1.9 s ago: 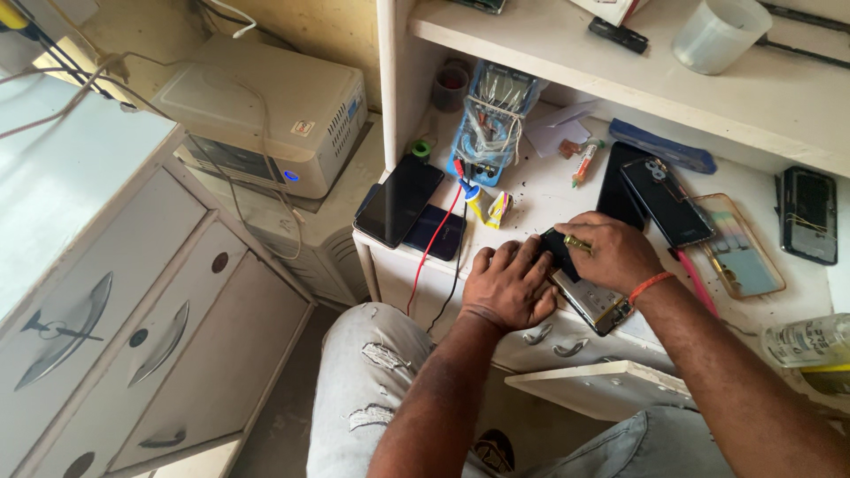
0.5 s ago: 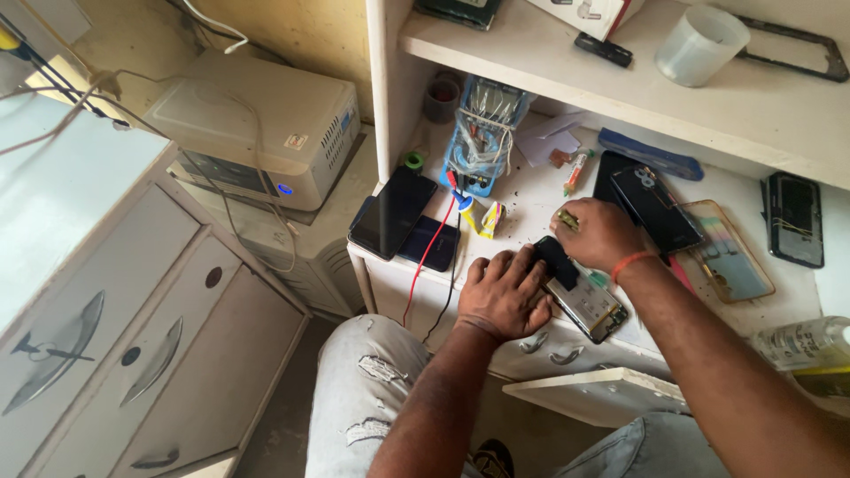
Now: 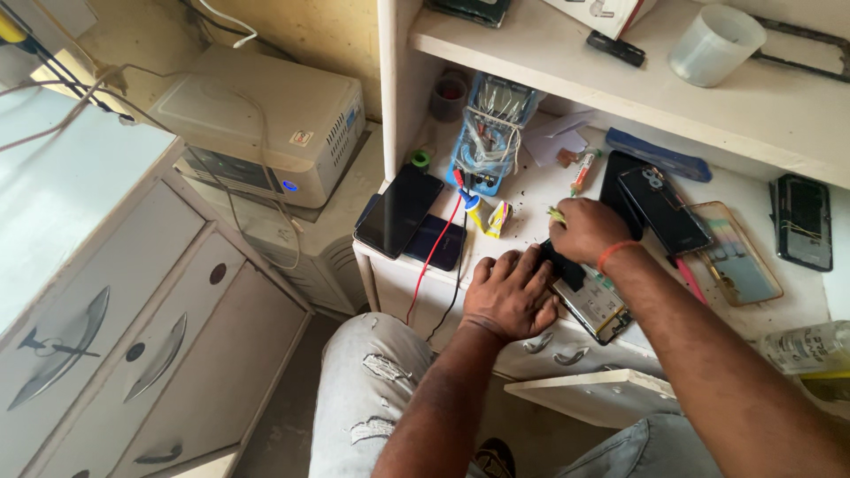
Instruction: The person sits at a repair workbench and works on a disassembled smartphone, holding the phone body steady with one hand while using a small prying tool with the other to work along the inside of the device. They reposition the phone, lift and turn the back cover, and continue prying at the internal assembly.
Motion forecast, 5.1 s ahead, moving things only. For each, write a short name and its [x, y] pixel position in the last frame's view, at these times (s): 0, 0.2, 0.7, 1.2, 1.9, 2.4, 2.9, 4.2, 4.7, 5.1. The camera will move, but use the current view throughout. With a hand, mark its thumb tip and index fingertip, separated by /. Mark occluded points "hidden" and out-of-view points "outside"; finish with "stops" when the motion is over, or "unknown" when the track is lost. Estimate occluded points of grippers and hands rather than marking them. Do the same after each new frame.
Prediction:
yellow precision screwdriver: [556, 215] [584, 218] [575, 227] [574, 228] [579, 228] [573, 225] [594, 199] [617, 221] [601, 221] [600, 220]
right hand: [532, 211]/[545, 212] [542, 212]/[556, 216] [542, 220]/[543, 220] [543, 224]/[542, 221] [547, 227]/[545, 221] [540, 224]/[542, 222] [572, 185]/[570, 199] [606, 213]/[658, 192] [590, 219]/[637, 194] [587, 219]/[633, 193]

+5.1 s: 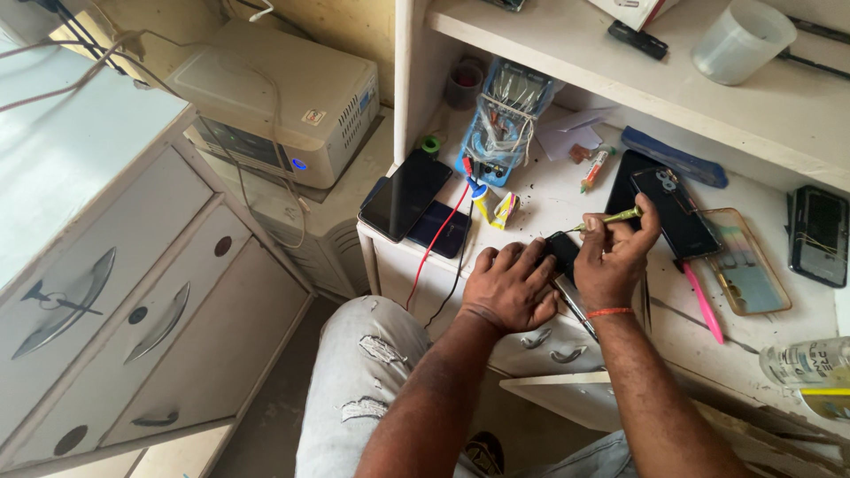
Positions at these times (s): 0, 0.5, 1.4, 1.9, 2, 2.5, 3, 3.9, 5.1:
yellow precision screwdriver: [606, 219] [605, 221] [603, 221] [589, 197] [586, 194] [588, 211] [591, 207] [583, 211] [675, 211]
left hand: [554, 295]/[552, 258] [553, 297]/[550, 259] [553, 299]/[550, 259] [553, 295]/[551, 257] [552, 294]/[550, 256] [554, 297]/[552, 258] [550, 295]/[548, 256] [552, 296]/[547, 258] [552, 298]/[534, 268]
right hand: [592, 217]/[641, 193] [593, 221]/[639, 196] [590, 220]/[638, 192] [571, 207]/[598, 170] [569, 199]/[589, 170] [567, 205]/[582, 195] [569, 202]/[586, 182] [560, 207]/[577, 181] [656, 184]/[699, 155]

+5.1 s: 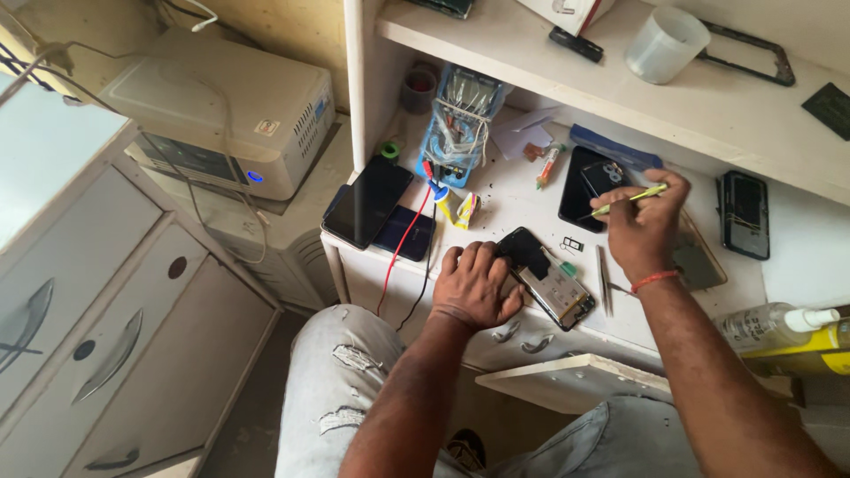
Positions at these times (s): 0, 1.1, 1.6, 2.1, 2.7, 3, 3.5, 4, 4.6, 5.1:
yellow precision screwdriver: [627, 199] [564, 247] [568, 269] [567, 262] [555, 260] [556, 259] [560, 264] [562, 274] [603, 242] [628, 246]
left hand: [521, 290]/[502, 262] [518, 293]/[509, 261] [519, 278]/[508, 265] [515, 259]/[506, 248] stops
right hand: [608, 175]/[644, 147] [539, 229]/[547, 225] [555, 254]/[558, 251] [554, 255]/[556, 251] [542, 256]/[537, 249] [538, 257]/[535, 251] [541, 262]/[534, 255] [545, 269]/[537, 259] [580, 232]/[576, 218] [620, 229]/[616, 221]

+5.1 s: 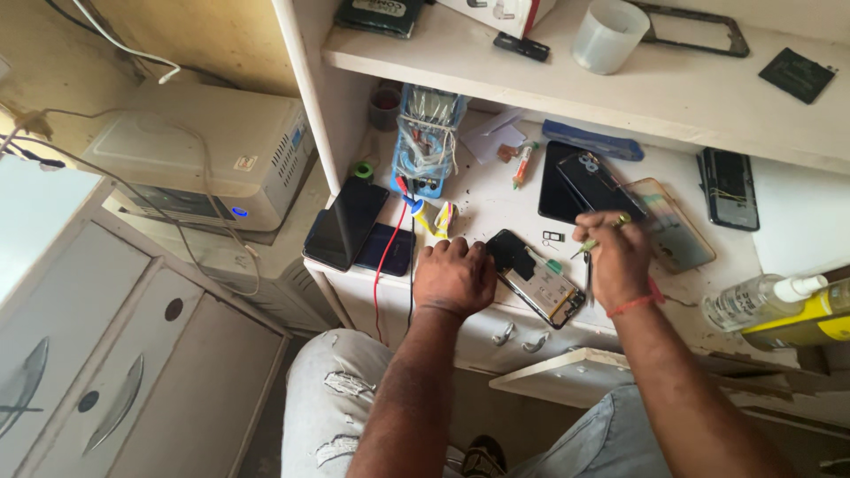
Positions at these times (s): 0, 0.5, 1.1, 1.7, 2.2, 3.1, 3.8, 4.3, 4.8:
yellow precision screwdriver: [600, 235] [579, 218] [561, 238] [555, 241] [554, 241] [547, 222] [541, 228] stops
right hand: [591, 219]/[586, 212] [569, 210]/[575, 195] [550, 236]/[602, 208] [542, 240]/[587, 207] [543, 240]/[584, 209] [527, 233]/[542, 199] [517, 230]/[537, 220] [521, 237]/[536, 223] [520, 238]/[536, 223]

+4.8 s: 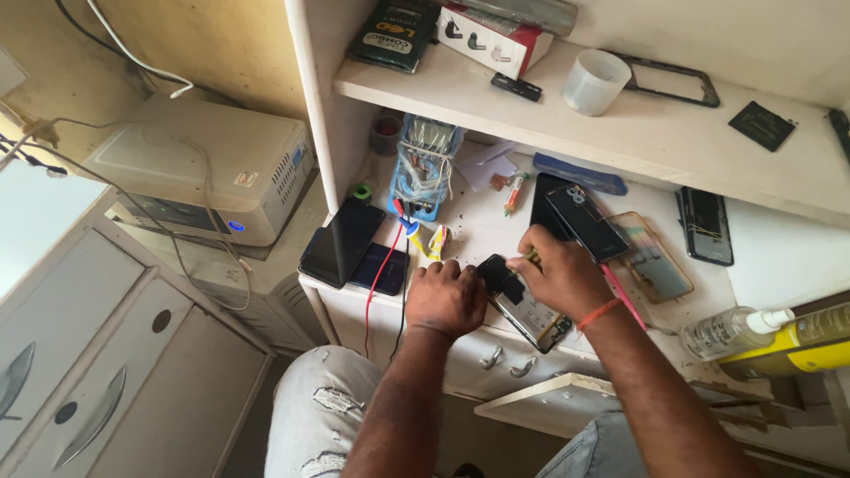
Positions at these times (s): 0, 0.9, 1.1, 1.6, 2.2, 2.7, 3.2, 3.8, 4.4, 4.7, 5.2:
yellow precision screwdriver: [529, 254] [528, 257] [527, 258] [523, 259] [524, 254] [526, 259] [548, 252] [545, 261] [529, 264] stops
left hand: [480, 284]/[471, 276] [483, 286]/[471, 282] [483, 285]/[472, 281] [481, 285]/[471, 280] [481, 286]/[470, 282] [481, 286]/[470, 282] [484, 286]/[471, 281] [480, 290]/[464, 282] [470, 290]/[460, 282] stops
right hand: [509, 262]/[525, 249] [508, 265]/[523, 251] [511, 265]/[522, 247] [509, 267]/[519, 250] [505, 265]/[522, 250] [503, 263]/[527, 250] [530, 253]/[554, 231] [527, 266]/[537, 266] [521, 268]/[528, 268] [521, 269]/[527, 266] [522, 267]/[527, 259]

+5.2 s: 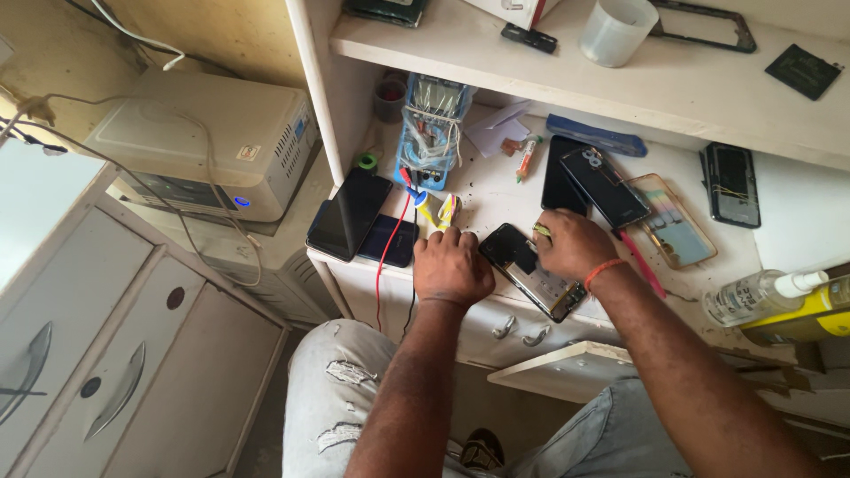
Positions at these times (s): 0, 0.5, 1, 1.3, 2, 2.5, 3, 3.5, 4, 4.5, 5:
yellow precision screwdriver: [542, 231] [533, 245] [539, 247] [543, 248] [520, 245] [518, 242] [519, 246] [520, 242] [514, 247] [503, 250] [514, 236]
left hand: [477, 261]/[470, 252] [483, 252]/[476, 255] [501, 290]/[493, 262] [500, 290]/[497, 255] [501, 286]/[499, 250] stops
right hand: [536, 235]/[541, 227] [528, 252]/[530, 244] [533, 252]/[537, 247] [537, 250]/[543, 245] [516, 250]/[518, 243] [511, 245]/[511, 239] [512, 249]/[510, 244] [510, 246]/[509, 241] [508, 254]/[505, 247] [509, 253]/[508, 245] [508, 241]/[513, 236]

